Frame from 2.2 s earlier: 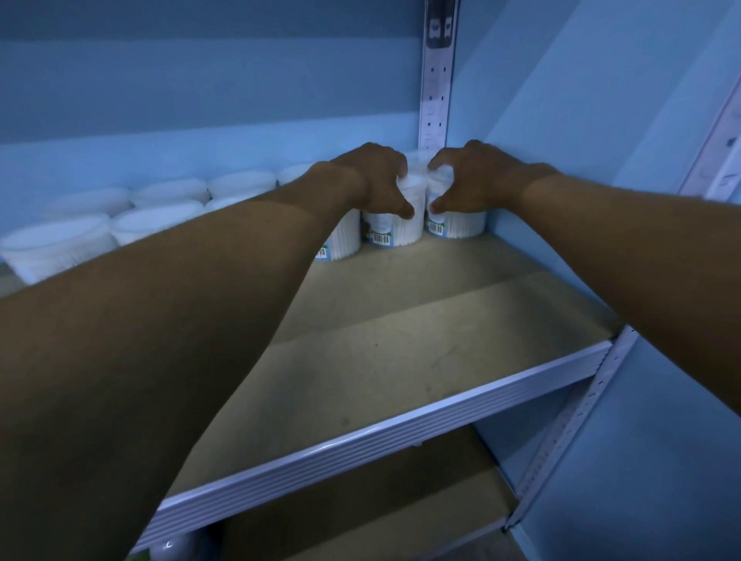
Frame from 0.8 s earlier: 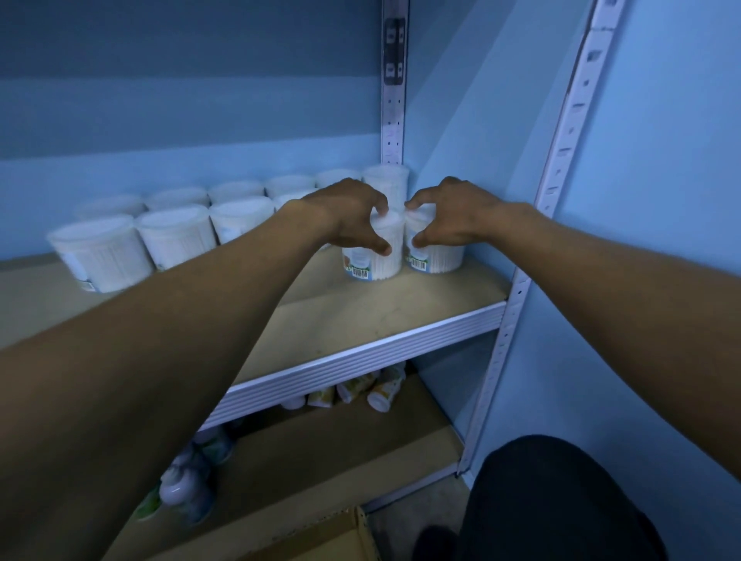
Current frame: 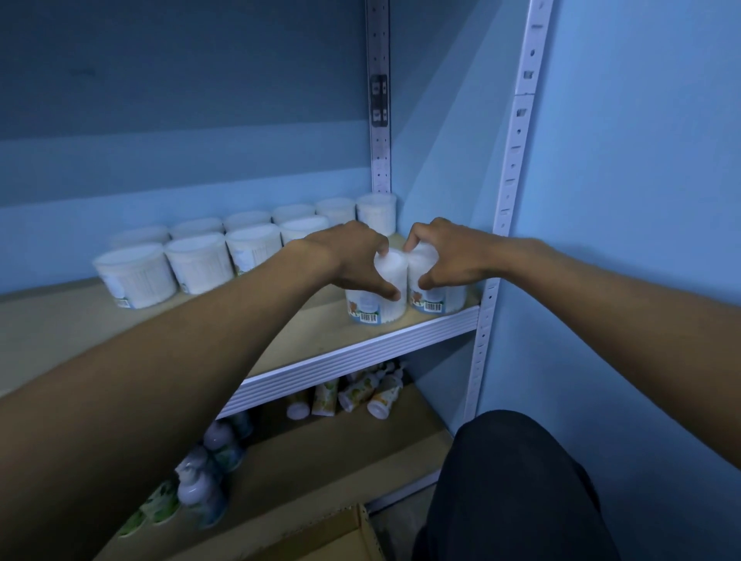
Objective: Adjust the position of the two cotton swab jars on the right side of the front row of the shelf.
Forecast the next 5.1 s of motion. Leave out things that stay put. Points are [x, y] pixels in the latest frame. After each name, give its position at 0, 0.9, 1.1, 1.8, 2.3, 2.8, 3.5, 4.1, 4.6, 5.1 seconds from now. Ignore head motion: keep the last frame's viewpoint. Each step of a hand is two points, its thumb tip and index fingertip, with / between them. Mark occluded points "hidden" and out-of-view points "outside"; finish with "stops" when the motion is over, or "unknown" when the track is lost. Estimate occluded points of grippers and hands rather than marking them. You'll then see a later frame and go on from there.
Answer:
cotton swab jar: [438, 283] [436, 278] [436, 277] [438, 280] [437, 280] [439, 282] [438, 282] [423, 291] stops
cotton swab jar: [304, 230] [304, 230] [304, 230] [304, 230] [304, 230] [304, 230] [304, 230] [304, 230] [304, 230] [295, 242]
left hand: [399, 294]/[384, 251] [408, 271]/[380, 256] [412, 270]/[379, 233] [411, 275]/[370, 250] [411, 277]/[370, 262] [404, 275]/[373, 254] [408, 277]/[373, 260] [390, 252]/[354, 235] [284, 260]/[269, 231] [268, 242]/[261, 216]
right hand: [418, 288]/[408, 253] [433, 274]/[412, 249] [417, 268]/[407, 239] [437, 272]/[413, 251] [428, 272]/[412, 250] [425, 268]/[410, 249] [426, 269]/[409, 249] [403, 247]/[400, 236] [327, 247]/[333, 237] [292, 245]/[296, 215]

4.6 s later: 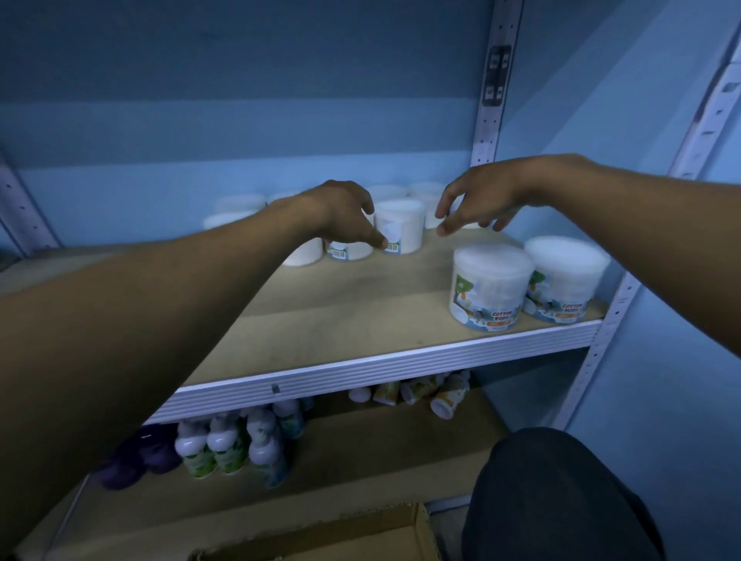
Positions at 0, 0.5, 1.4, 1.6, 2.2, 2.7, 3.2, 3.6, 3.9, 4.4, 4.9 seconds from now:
cotton swab jar: [399, 226] [394, 224] [397, 230] [399, 232] [398, 252] [396, 279] [403, 300] [405, 304] [407, 303] stops
cotton swab jar: [348, 241] [345, 227] [346, 232] [347, 235] [339, 257] [329, 289] [326, 314] [326, 317] [326, 314] stops
left hand: [390, 242]/[373, 209] [368, 221]/[360, 193] [372, 231]/[367, 204] [374, 234]/[369, 205] [367, 255]/[364, 220] [363, 283]/[358, 241] [368, 306]/[347, 259] [374, 304]/[348, 257] [355, 300]/[350, 249] [376, 294]/[335, 260] [363, 296]/[335, 278]
right hand: [436, 233]/[440, 222] [390, 227]/[394, 196] [379, 219]/[378, 199] [381, 222]/[380, 201] [378, 241]/[375, 214] [376, 265]/[370, 233] [388, 291]/[369, 257] [388, 296]/[370, 258] [367, 290]/[368, 254] [406, 293]/[376, 269] [384, 288]/[379, 256]

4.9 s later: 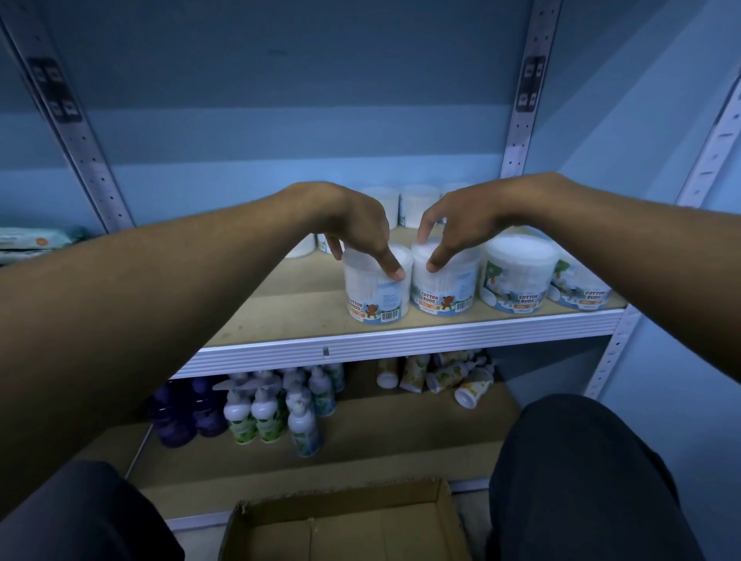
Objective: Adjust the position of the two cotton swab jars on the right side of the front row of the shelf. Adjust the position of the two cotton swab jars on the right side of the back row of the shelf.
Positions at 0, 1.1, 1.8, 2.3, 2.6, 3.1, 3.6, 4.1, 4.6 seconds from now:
cotton swab jar: [445, 279] [453, 281] [452, 280] [389, 283] stops
cotton swab jar: [339, 236] [339, 236] [339, 236] [339, 236] [339, 236] [339, 236] [337, 227] [337, 230] [324, 249]
cotton swab jar: [300, 246] [300, 246] [300, 246] [300, 246] [300, 246] [285, 226] [287, 228] [286, 231] [265, 253]
left hand: [405, 273]/[380, 260] [427, 270]/[390, 246] [413, 273]/[391, 260] [402, 246]/[380, 244] [358, 230]/[346, 219] [305, 220]/[297, 191] [313, 220]/[302, 202] [301, 228]/[301, 203] [284, 247]/[286, 222]
right hand: [423, 268]/[419, 242] [440, 274]/[419, 241] [436, 273]/[421, 242] [413, 240]/[411, 222] [388, 233]/[388, 218] [341, 217]/[345, 191] [315, 218]/[318, 191] [325, 224]/[315, 203] [308, 241]/[299, 218]

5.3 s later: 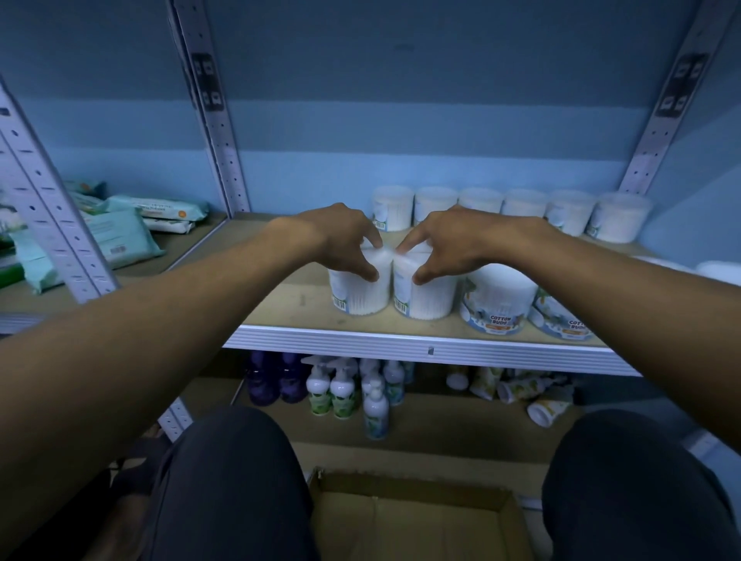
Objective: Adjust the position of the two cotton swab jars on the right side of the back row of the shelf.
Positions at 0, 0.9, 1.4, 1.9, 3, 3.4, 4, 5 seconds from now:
cotton swab jar: [424, 286] [425, 288] [426, 287] [428, 287] [427, 289] [428, 289] [428, 289] [444, 300]
cotton swab jar: [360, 282] [359, 283] [360, 282] [362, 284] [360, 287] [361, 286] [361, 285] [368, 306]
left hand: [380, 275]/[381, 245] [386, 272]/[354, 245] [372, 267]/[374, 233] [387, 272]/[363, 254] [395, 270]/[382, 237] [378, 277]/[382, 246] [381, 277]/[379, 248] [546, 222]/[535, 193]
right hand: [408, 278]/[394, 249] [413, 282]/[403, 249] [397, 273]/[430, 250] [426, 279]/[411, 249] [417, 283]/[400, 244] [411, 286]/[398, 251] [412, 283]/[397, 252] [590, 237]/[582, 221]

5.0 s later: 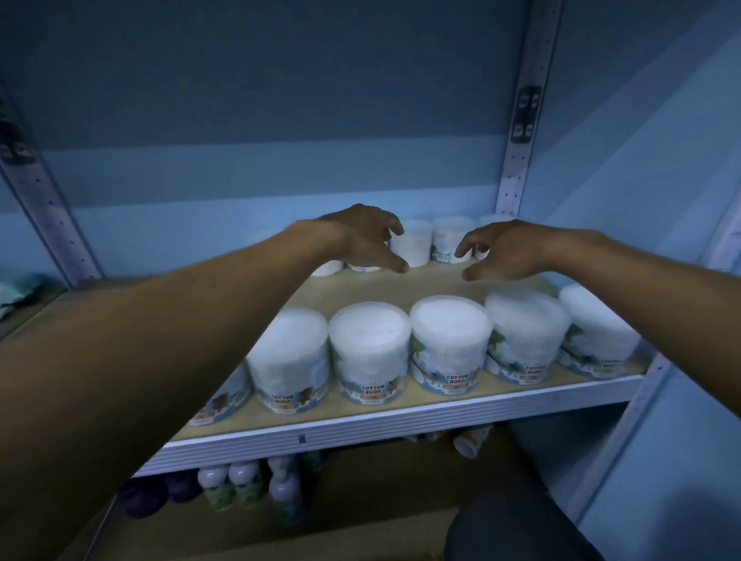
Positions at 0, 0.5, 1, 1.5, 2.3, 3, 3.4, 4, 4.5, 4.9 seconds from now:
cotton swab jar: [496, 229] [499, 234] [498, 239] [498, 241] [515, 256] [526, 268] stops
cotton swab jar: [453, 239] [458, 232] [454, 240] [454, 241] [464, 256] [471, 269] stops
left hand: [412, 265]/[403, 231] [465, 234]/[458, 205] [476, 235]/[468, 209] [473, 237]/[469, 214] [486, 255]/[481, 228] [492, 262]/[484, 229] [490, 264]/[479, 241] [504, 261]/[478, 233] [498, 267]/[469, 252] [504, 259]/[483, 229]
right hand: [461, 274]/[455, 255] [488, 246]/[486, 218] [480, 233]/[486, 202] [484, 237]/[482, 209] [503, 255]/[494, 227] [499, 249]/[506, 228] [508, 258]/[511, 241] [513, 253]/[506, 234] [521, 263]/[510, 245] [513, 254]/[507, 235]

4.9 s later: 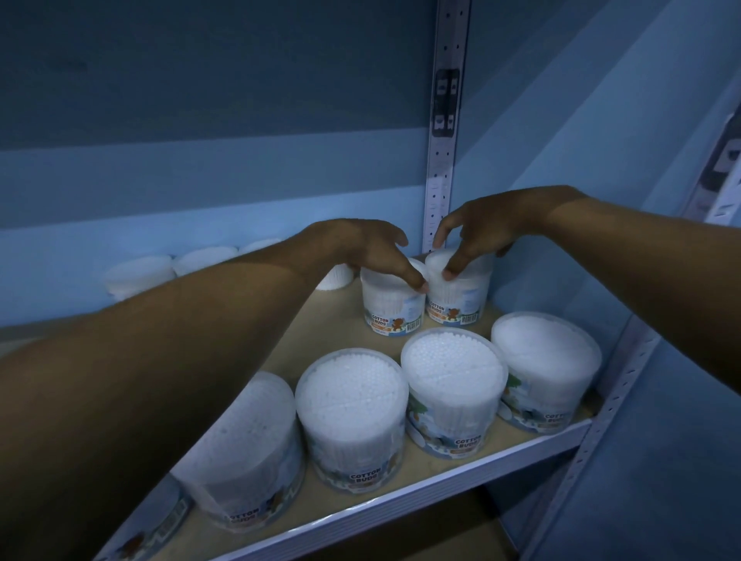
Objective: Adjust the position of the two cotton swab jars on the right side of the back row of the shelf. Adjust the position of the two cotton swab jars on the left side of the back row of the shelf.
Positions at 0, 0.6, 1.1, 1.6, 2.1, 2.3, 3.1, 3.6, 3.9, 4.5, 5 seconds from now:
cotton swab jar: [456, 289] [459, 290] [461, 293] [470, 300] [488, 308] [492, 311] [475, 304] stops
cotton swab jar: [394, 300] [396, 303] [396, 303] [400, 311] [410, 315] [411, 316] [408, 322] stops
cotton swab jar: [336, 276] [336, 276] [336, 276] [336, 276] [336, 276] [336, 276] [336, 276] [336, 276] [301, 257] [310, 262] [310, 271]
cotton swab jar: [262, 245] [262, 245] [262, 245] [262, 245] [262, 245] [262, 245] [262, 245] [262, 245] [249, 271] [259, 272] [255, 281]
left hand: [428, 283]/[405, 243] [434, 285]/[392, 248] [429, 287]/[399, 262] [438, 295]/[398, 274] [449, 301]/[403, 285] [449, 303]/[405, 283] [425, 280]/[391, 274] [303, 273]/[292, 233] [290, 266]/[281, 223] [292, 271]/[286, 234] [289, 275]/[291, 241]
right hand: [439, 275]/[433, 250] [466, 283]/[450, 271] [448, 286]/[439, 263] [467, 297]/[436, 269] [467, 292]/[445, 275] [474, 293]/[447, 278] [447, 283]/[440, 268] [363, 275]/[365, 249] [331, 263]/[333, 230] [317, 262]/[314, 225] [322, 272]/[312, 235]

